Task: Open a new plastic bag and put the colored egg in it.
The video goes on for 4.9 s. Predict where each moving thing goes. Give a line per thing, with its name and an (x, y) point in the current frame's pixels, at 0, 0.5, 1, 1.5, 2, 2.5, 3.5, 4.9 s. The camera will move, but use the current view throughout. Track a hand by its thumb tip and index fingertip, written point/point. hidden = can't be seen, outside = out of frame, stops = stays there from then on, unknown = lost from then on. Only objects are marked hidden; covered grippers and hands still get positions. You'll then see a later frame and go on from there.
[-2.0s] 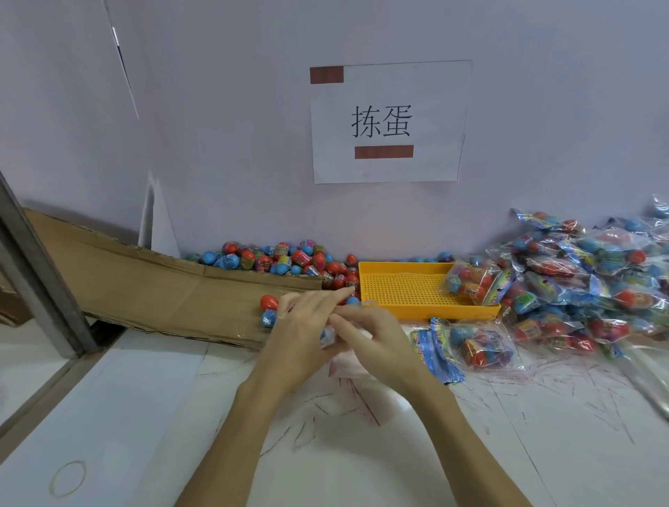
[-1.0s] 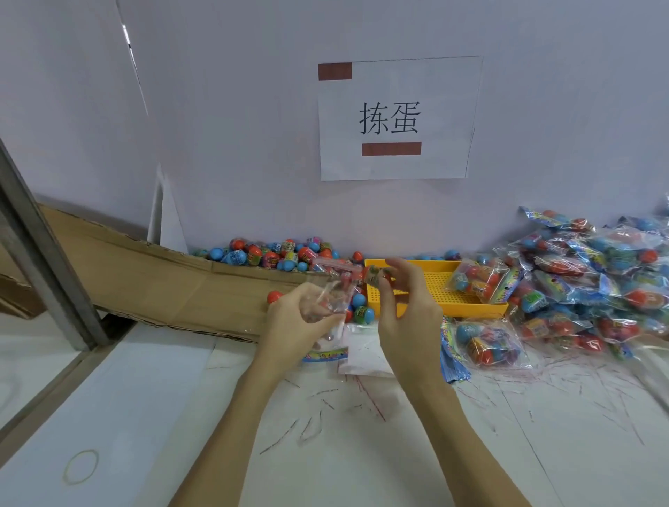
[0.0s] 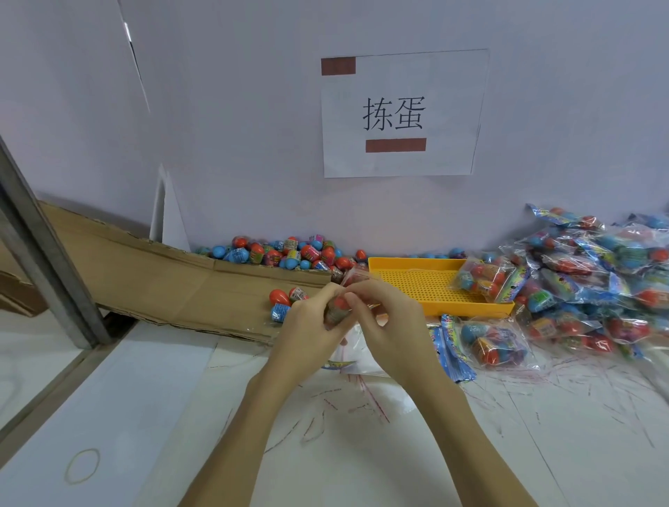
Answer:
clear plastic bag with blue header: (340, 314) (297, 299) (286, 293) (329, 301) (333, 305) (331, 303) (326, 336) (241, 272)
red toy egg: (338, 307) (278, 293) (271, 293) (316, 307) (325, 309) hidden hidden (246, 292)
blue toy egg: hidden hidden (330, 312) (366, 271) (349, 283) (342, 293) (330, 341) (256, 282)
left hand: (358, 309)/(353, 300) (302, 272)/(295, 277) (294, 269)/(281, 269) (348, 300)/(325, 279) (359, 315)/(338, 277) (355, 316)/(332, 278) (334, 286)/(339, 294) (262, 274)/(244, 269)
right hand: (353, 295)/(343, 293) (363, 294)/(350, 285) (325, 333)/(320, 318) (360, 279)/(379, 259) (354, 292)/(345, 267) (343, 304)/(340, 287) (329, 348)/(328, 323) (309, 338)/(302, 314)

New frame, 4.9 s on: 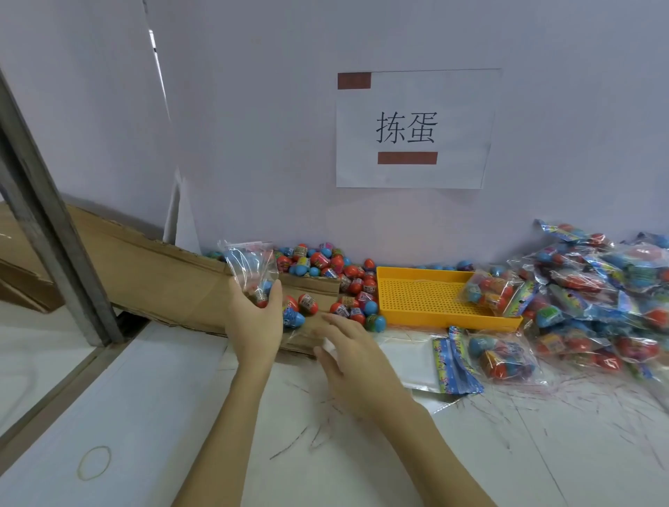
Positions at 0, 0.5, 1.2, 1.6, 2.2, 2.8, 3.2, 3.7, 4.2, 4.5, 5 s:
clear plastic bag with blue header: (254, 277) (289, 287) (332, 294) (352, 312) (351, 312) (339, 313) (264, 289) (275, 301) (288, 302) (302, 297) (326, 307)
red toy egg: (258, 297) (285, 299) (319, 305) (338, 322) (336, 321) hidden hidden hidden hidden hidden hidden
blue toy egg: (268, 287) (295, 294) (336, 304) (350, 322) (356, 319) (312, 312) (281, 306) (290, 308) (300, 312) (312, 317) (331, 334)
blue toy egg: (294, 319) (316, 332) (386, 290) (391, 298) (366, 294) (333, 316) (253, 292) (264, 292) (278, 292) (292, 296) (318, 307)
blue-green toy egg: (374, 323) (374, 323) hidden hidden hidden hidden hidden hidden hidden (383, 306) (392, 309)
empty clear plastic bag with blue header: (413, 366) (413, 366) hidden hidden hidden hidden hidden hidden hidden (399, 380) (394, 401)
left hand: (275, 279)/(257, 274) (298, 293)/(291, 287) (349, 311)/(337, 296) (358, 332)/(355, 310) (351, 331)/(347, 296) (355, 316)/(338, 300) (270, 265)/(270, 301) (287, 280)/(276, 279) (297, 291)/(286, 277) (313, 290)/(301, 275) (345, 306)/(335, 287)
right hand: (318, 345)/(311, 321) (313, 340)/(310, 307) (385, 293)/(379, 280) (374, 292)/(398, 286) (366, 301)/(375, 283) (352, 313)/(337, 302) (342, 335)/(329, 327) (342, 330)/(336, 312) (378, 337)/(369, 311) (377, 316)/(380, 283) (371, 303)/(400, 298)

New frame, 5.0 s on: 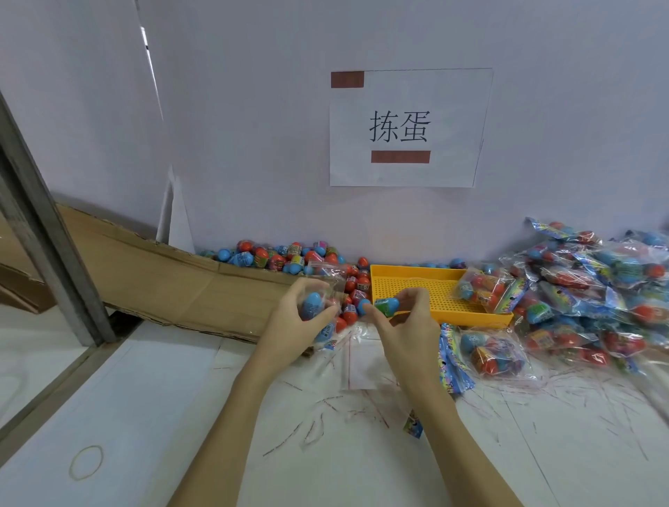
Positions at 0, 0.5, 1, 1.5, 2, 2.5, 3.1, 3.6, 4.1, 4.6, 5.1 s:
clear plastic bag with blue header: (319, 305) (339, 312) (339, 312) (339, 318) (328, 317) (331, 332) (340, 331) (346, 320) (345, 322) (359, 339) (364, 348)
red toy egg: hidden hidden hidden hidden hidden hidden hidden hidden (335, 343) (353, 356) (364, 367)
blue toy egg: (324, 331) hidden hidden hidden (330, 341) (331, 353) (340, 357) (351, 339) (357, 343) hidden hidden
blue toy egg: (311, 305) (333, 315) (334, 316) (333, 318) (319, 310) (323, 320) (334, 318) (337, 309) (336, 316) (357, 327) (364, 338)
blue-green toy egg: (385, 306) (363, 291) (352, 300) (355, 310) (339, 306) (343, 328) (360, 312) (359, 314) (358, 316) hidden hidden
empty clear plastic bag with blue header: (387, 397) (383, 403) (381, 400) (391, 407) (395, 408) (401, 424) (404, 423) (396, 428) stops
left hand: (338, 304)/(328, 285) (352, 321)/(348, 293) (351, 325)/(349, 295) (354, 328)/(352, 293) (352, 309)/(344, 288) (341, 299)/(351, 294) (363, 321)/(357, 294) (355, 305)/(352, 293) (329, 292)/(333, 290) (339, 298)/(342, 296) (353, 308)/(360, 302)
right hand: (364, 301)/(392, 295) (347, 301)/(365, 278) (357, 306)/(355, 288) (353, 309)/(356, 302) (358, 308)/(342, 294) (347, 317)/(341, 310) (375, 302)/(367, 268) (359, 298)/(351, 300) (369, 294)/(353, 300) (367, 300)/(375, 293) (363, 304)/(363, 289)

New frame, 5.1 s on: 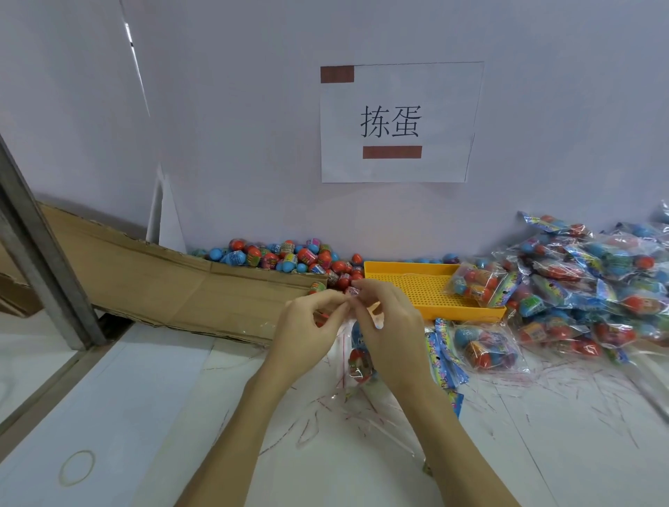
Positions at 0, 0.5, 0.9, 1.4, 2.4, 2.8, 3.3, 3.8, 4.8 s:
clear plastic bag with blue header: (358, 345) (354, 356) (353, 356) (354, 359) (346, 365) (339, 360) (340, 366) (320, 324) (329, 325)
red toy egg: (359, 364) (351, 369) (346, 370) (344, 371) (336, 376) (327, 370) (329, 374) (323, 362) (312, 339)
blue toy egg: hidden hidden (367, 369) (365, 374) (358, 382) (348, 378) (351, 383) (316, 349) (330, 348)
blue toy egg: (358, 336) (351, 341) (349, 342) (349, 344) (347, 351) (341, 347) (341, 350) (311, 322) (323, 321)
blue-green toy egg: hidden hidden hidden (364, 347) hidden hidden hidden (329, 326) (342, 323)
left hand: (346, 305)/(354, 299) (343, 312)/(352, 309) (342, 312)/(354, 309) (338, 311)/(349, 312) (343, 312)/(349, 313) (333, 306)/(342, 302) (343, 314)/(352, 309) (300, 286)/(310, 285) (306, 285)/(314, 282)
right hand: (356, 301)/(356, 286) (355, 303)/(350, 297) (350, 307)/(347, 301) (364, 302)/(365, 302) (351, 308)/(352, 306) (341, 308)/(343, 299) (346, 311)/(350, 311) (403, 304)/(408, 307) (360, 297)/(358, 290)

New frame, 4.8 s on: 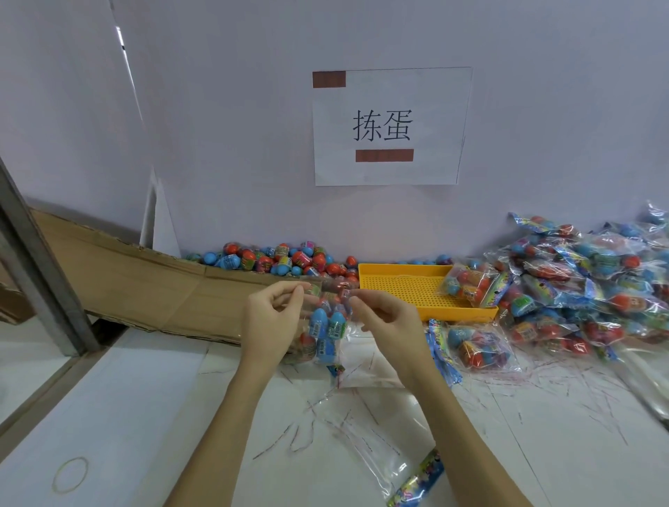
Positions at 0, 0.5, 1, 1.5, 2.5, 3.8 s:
clear plastic bag with blue header: (323, 327) (338, 324) (340, 327) (337, 330) (337, 327) (338, 320)
red toy egg: (306, 342) (325, 345) (330, 346) (324, 347) (324, 342) (349, 337)
blue toy egg: (325, 350) (346, 350) (351, 350) (344, 350) (346, 346) hidden
blue toy egg: (318, 323) (335, 323) (338, 322) (333, 322) (333, 320) (327, 327)
blue-green toy egg: (337, 325) (353, 324) (356, 324) (352, 324) (352, 320) (327, 307)
left hand: (300, 287)/(308, 285) (311, 294)/(317, 293) (311, 302)/(317, 294) (310, 303)/(313, 289) (317, 303)/(316, 292) (312, 291)/(316, 292)
right hand: (354, 299)/(351, 292) (368, 294)/(363, 293) (372, 295)/(367, 289) (373, 308)/(367, 299) (368, 299)/(369, 291) (368, 292)/(364, 308)

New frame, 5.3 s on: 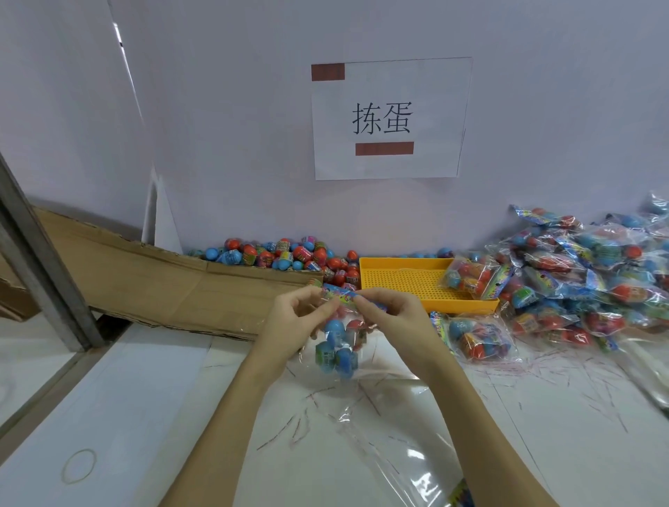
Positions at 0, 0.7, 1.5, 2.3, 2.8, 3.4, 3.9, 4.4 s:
clear plastic bag with blue header: (339, 335) (333, 295) (327, 312) (335, 290) (343, 310) (346, 307) (344, 308) (339, 326)
red toy egg: (354, 332) (331, 282) (318, 301) (327, 281) (335, 324) (337, 323) (348, 322) (347, 339)
blue toy egg: (345, 360) (352, 291) (343, 316) (337, 311) (359, 331) (361, 328) (341, 301) (338, 306)
blue-green toy egg: (326, 356) (351, 310) (339, 335) (355, 304) (367, 312) (369, 310) (364, 293) (356, 310)
left hand: (339, 296)/(339, 302) (312, 293)/(306, 280) (303, 273)/(305, 281) (325, 289)/(326, 282) (327, 284)/(328, 288) (320, 281)/(322, 289) (301, 280)/(303, 275) (324, 284)/(328, 287)
right hand: (357, 296)/(348, 295) (366, 278)/(348, 289) (350, 293)/(338, 302) (382, 272)/(376, 265) (359, 291)/(351, 299) (374, 275)/(360, 283) (355, 294)/(352, 290) (368, 282)/(351, 317)

